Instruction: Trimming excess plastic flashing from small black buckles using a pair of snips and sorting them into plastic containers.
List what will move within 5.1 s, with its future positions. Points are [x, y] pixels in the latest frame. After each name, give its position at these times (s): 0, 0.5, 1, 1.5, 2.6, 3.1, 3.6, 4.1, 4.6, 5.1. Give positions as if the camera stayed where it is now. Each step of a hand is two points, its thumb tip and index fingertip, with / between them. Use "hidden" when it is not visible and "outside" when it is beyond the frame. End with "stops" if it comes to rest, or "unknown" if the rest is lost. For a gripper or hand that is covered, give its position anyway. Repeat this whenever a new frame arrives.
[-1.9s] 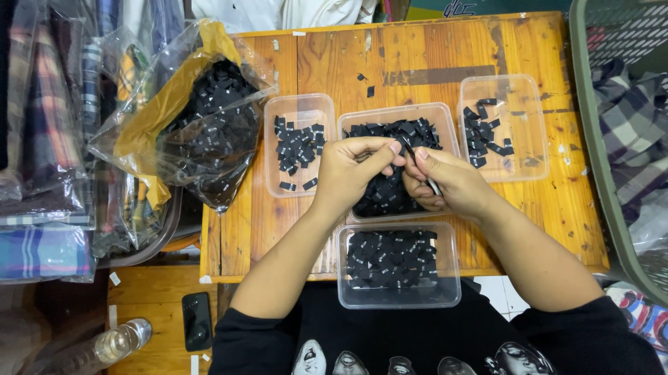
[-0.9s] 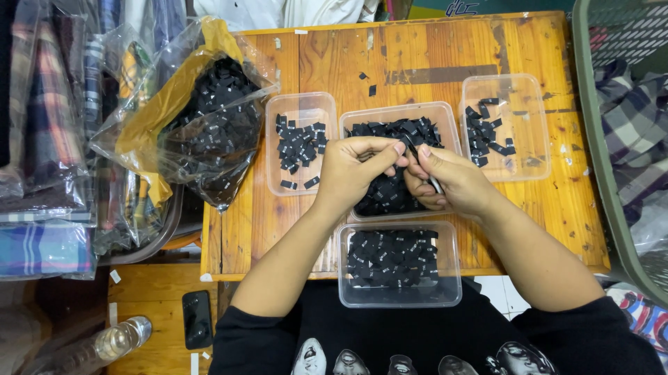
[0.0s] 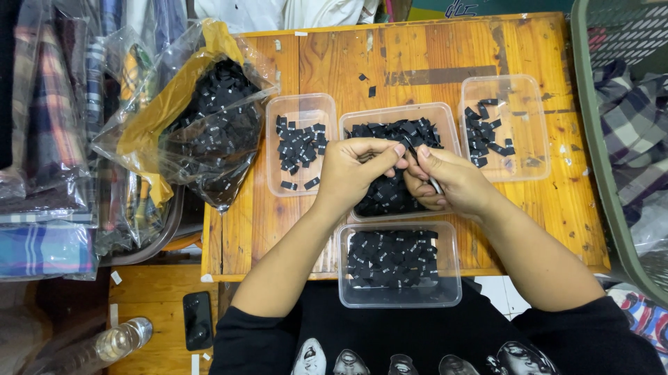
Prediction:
black thread snips: [423, 165] [427, 162] [429, 160] [442, 141] [421, 164] [421, 163] [429, 154] [440, 149] [434, 153] [444, 142]
left hand: [403, 149]/[406, 143] [400, 150]/[405, 142] [400, 151]/[406, 144] [410, 165]/[410, 156] [399, 149]/[403, 146] [397, 152]/[404, 147] [399, 151]/[406, 146] [409, 157]/[411, 140] [410, 157]/[408, 140] [398, 152]/[396, 147]
right hand: [421, 142]/[422, 176] [423, 140]/[425, 173] [427, 138]/[423, 171] [418, 149]/[414, 153] [424, 143]/[407, 177] [421, 138]/[416, 180] [434, 130]/[414, 163] [410, 165]/[407, 155] [408, 170]/[406, 159] [416, 156]/[411, 153]

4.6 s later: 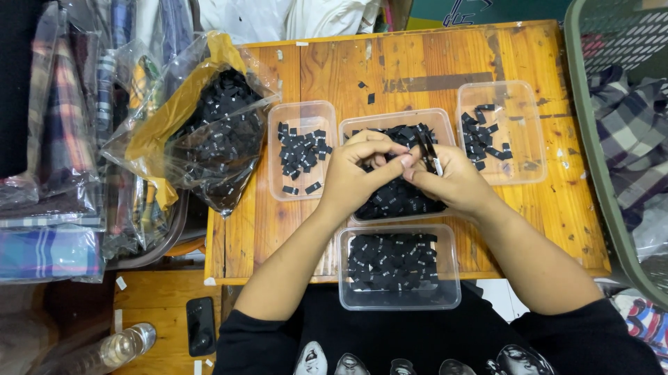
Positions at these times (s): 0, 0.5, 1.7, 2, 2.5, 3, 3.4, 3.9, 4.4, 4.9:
black thread snips: [431, 157] [440, 147] [436, 142] [436, 145] [435, 147] [432, 149] [439, 142] [433, 151] [417, 163] [418, 163]
small black buckle: [412, 156] [402, 157] [405, 155] [404, 157] [398, 151] stops
left hand: [407, 161]/[405, 145] [395, 156]/[393, 151] [397, 158]/[396, 152] [399, 158]/[398, 152] [394, 145]/[397, 142] [398, 149]/[403, 143] [399, 152]/[406, 145] [398, 151]/[400, 143] stops
right hand: [406, 174]/[403, 163] [413, 160]/[408, 157] [415, 146]/[410, 149] [434, 131]/[411, 147] [428, 143]/[408, 150] [438, 130]/[409, 153] [414, 152]/[411, 145] [436, 130]/[412, 151] [419, 144]/[412, 176] [421, 142]/[413, 176]

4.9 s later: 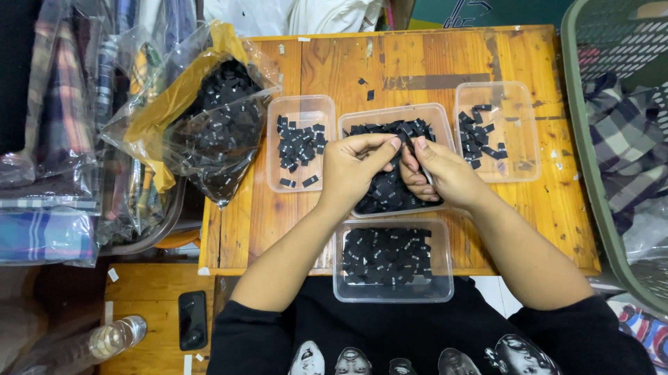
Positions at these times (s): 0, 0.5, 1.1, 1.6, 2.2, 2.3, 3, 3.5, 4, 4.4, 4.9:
black thread snips: [415, 156] [416, 156] [442, 136] [441, 133] [440, 131] [438, 132] stops
small black buckle: [401, 144] [401, 145] [406, 148] [398, 151] [388, 132] [384, 124] [312, 111] [294, 122] hidden hidden hidden
left hand: [396, 142]/[396, 133] [397, 142]/[397, 133] [401, 148]/[404, 141] [395, 149]/[397, 147] [384, 132]/[385, 143] [391, 133]/[387, 118] [313, 116]/[310, 92] [298, 124]/[298, 114] [375, 183]/[372, 160] [390, 162]/[390, 157] [387, 155]/[389, 154]
right hand: [419, 135]/[410, 169] [419, 136]/[412, 169] [410, 146]/[408, 138] [414, 140]/[412, 138] [416, 138]/[414, 136] [414, 140]/[413, 136] [411, 143]/[411, 137] [411, 143]/[408, 138] [410, 146]/[407, 141] stops

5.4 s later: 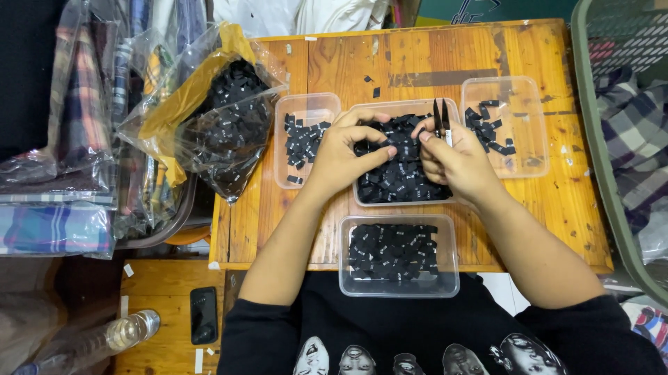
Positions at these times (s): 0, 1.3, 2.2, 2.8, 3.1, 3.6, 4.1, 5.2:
black thread snips: [444, 126] [444, 127] [431, 139] [433, 135] [433, 133] [448, 126] [483, 128] [433, 152]
small black buckle: hidden hidden [398, 151] [412, 138] [412, 136] [417, 135] [440, 128] hidden
left hand: [392, 152]/[389, 145] [388, 155]/[387, 153] [395, 157]/[396, 146] [386, 138]/[390, 139] [386, 138]/[394, 142] [398, 193]/[397, 156] [378, 178]/[378, 167] [404, 168]/[400, 160]
right hand: [422, 135]/[416, 131] [417, 143]/[413, 130] [403, 159]/[403, 145] [415, 143]/[412, 140] [417, 141]/[412, 142] [418, 138]/[420, 130] [437, 136]/[439, 124] [416, 156]/[410, 153]

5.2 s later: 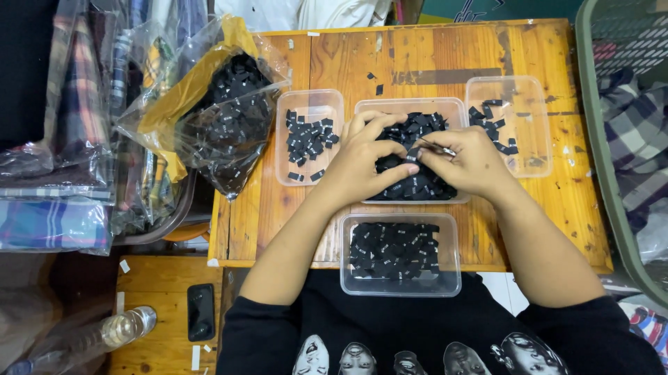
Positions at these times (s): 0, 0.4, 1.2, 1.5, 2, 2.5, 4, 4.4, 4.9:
black thread snips: [438, 150] [440, 143] [439, 152] [442, 151] [441, 148] [445, 140] [467, 127] [455, 139] [456, 135]
small black buckle: hidden hidden hidden hidden hidden [418, 137] [431, 129] [414, 144] [417, 138]
left hand: [408, 166]/[405, 158] [400, 163]/[397, 160] [399, 157]/[397, 162] [396, 145]/[394, 156] [401, 183]/[404, 173] [407, 166]/[407, 166] [402, 142]/[402, 129] [409, 150]/[409, 136] [413, 146]/[411, 125]
right hand: [421, 154]/[415, 151] [421, 145]/[416, 146] [414, 151]/[408, 145] [418, 147]/[414, 142] [418, 146]/[416, 140] [422, 136]/[417, 130] [434, 128]/[433, 127] [421, 147]/[422, 141] [427, 136]/[423, 135]

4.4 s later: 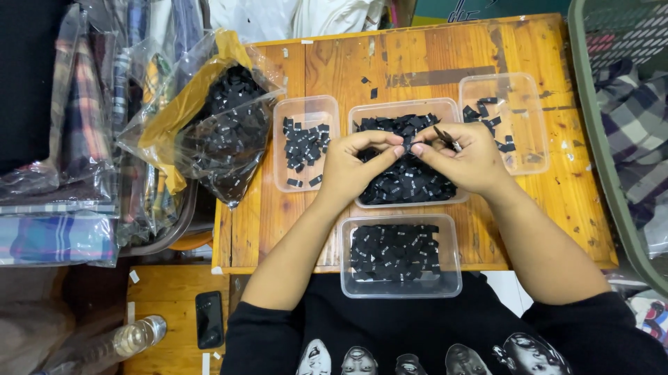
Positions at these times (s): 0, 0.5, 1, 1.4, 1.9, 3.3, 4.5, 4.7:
black thread snips: [448, 140] [448, 135] [443, 137] [442, 137] [445, 134] [421, 143] stops
left hand: [402, 152]/[401, 139] [404, 148]/[401, 128] [394, 146]/[395, 128] [388, 134]/[389, 119] [403, 151]/[404, 135] [402, 147]/[401, 141] stops
right hand: [414, 148]/[415, 143] [419, 137]/[416, 137] [418, 141]/[412, 144] [416, 138]/[412, 142] [416, 142]/[413, 145] [425, 127]/[428, 166] stops

